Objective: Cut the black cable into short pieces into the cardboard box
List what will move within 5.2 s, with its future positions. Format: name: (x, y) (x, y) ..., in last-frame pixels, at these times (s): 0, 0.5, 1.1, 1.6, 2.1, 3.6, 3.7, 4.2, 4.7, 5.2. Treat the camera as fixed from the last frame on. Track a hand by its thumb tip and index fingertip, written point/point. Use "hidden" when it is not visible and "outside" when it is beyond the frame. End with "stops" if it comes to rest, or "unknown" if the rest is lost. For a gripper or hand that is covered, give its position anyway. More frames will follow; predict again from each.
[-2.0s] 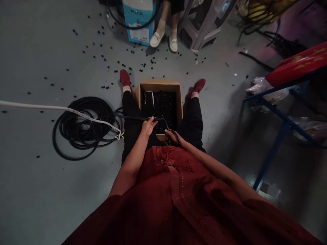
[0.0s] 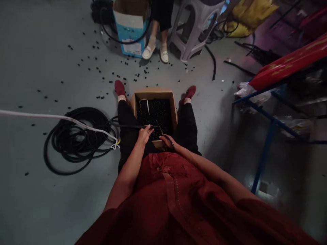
black cable: (86, 135) (82, 136) (82, 136) (87, 129) (89, 127) (97, 92) (97, 92) (97, 94) (98, 98) (100, 89)
large black scissors: (163, 134) (164, 136) (168, 135) (169, 135) (166, 133) (166, 75) (165, 74) (166, 73) (167, 76) (167, 81)
left hand: (151, 125)/(149, 126) (150, 125)/(149, 126) (148, 125)/(146, 126) (148, 126)/(147, 126) (151, 123)/(149, 124) (156, 74)/(155, 77) (155, 75)/(154, 78) (155, 82)/(157, 86) (159, 87)/(160, 90) (154, 79)/(157, 78)
right hand: (159, 137)/(162, 140) (160, 137)/(162, 141) (164, 136)/(164, 140) (168, 134)/(166, 139) (165, 134)/(164, 138) (160, 77)/(162, 79) (159, 77)/(162, 78) (160, 78)/(162, 77) (162, 82)/(163, 80) (166, 82)/(164, 87)

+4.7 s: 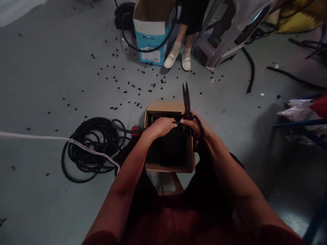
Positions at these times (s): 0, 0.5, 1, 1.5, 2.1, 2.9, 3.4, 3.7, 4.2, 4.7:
black cable: (96, 144) (99, 135) (107, 133) (106, 134) (106, 135) (108, 132) stops
large black scissors: (188, 112) (187, 116) (182, 123) (180, 126) (178, 134) (182, 130) (181, 130) (181, 130) (181, 131) (181, 134)
left hand: (175, 125)/(175, 126) (169, 114)/(174, 112) (172, 114)/(176, 114) (172, 119)/(173, 120) (171, 129)/(170, 133) (172, 118)/(174, 118) (173, 120)/(175, 121) (174, 120)/(176, 121) (173, 123)/(173, 125) (172, 129)/(169, 132)
right hand: (180, 121)/(182, 114) (186, 120)/(182, 121) (177, 131)/(176, 125) (175, 132)/(175, 127) (174, 138)/(177, 142) (176, 134)/(176, 133) (175, 137)/(175, 132) (175, 137)/(175, 132) (177, 136)/(178, 138) (177, 139)/(179, 142)

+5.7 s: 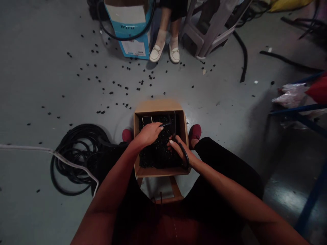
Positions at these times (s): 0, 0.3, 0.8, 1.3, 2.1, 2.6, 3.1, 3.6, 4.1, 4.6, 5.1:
large black scissors: (175, 136) (173, 137) (173, 138) (173, 137) (170, 149) (173, 141) (174, 136) (173, 136) (172, 137) (172, 139) (171, 146)
left hand: (161, 127)/(164, 126) (161, 126)/(164, 125) (163, 129)/(165, 130) (163, 130)/(163, 132) (163, 142)/(162, 143) (165, 130)/(165, 129) (162, 124)/(165, 123) (162, 126)/(166, 124) (163, 128)/(165, 129) (163, 131)/(163, 133) (163, 137)/(162, 138)
right hand: (170, 142)/(169, 141) (167, 145)/(168, 142) (165, 147)/(167, 142) (167, 143)/(168, 143) (165, 153)/(168, 155) (168, 143)/(169, 145) (167, 143)/(168, 139) (166, 144)/(167, 141) (165, 145)/(167, 142) (167, 145)/(169, 147) (167, 150)/(170, 152)

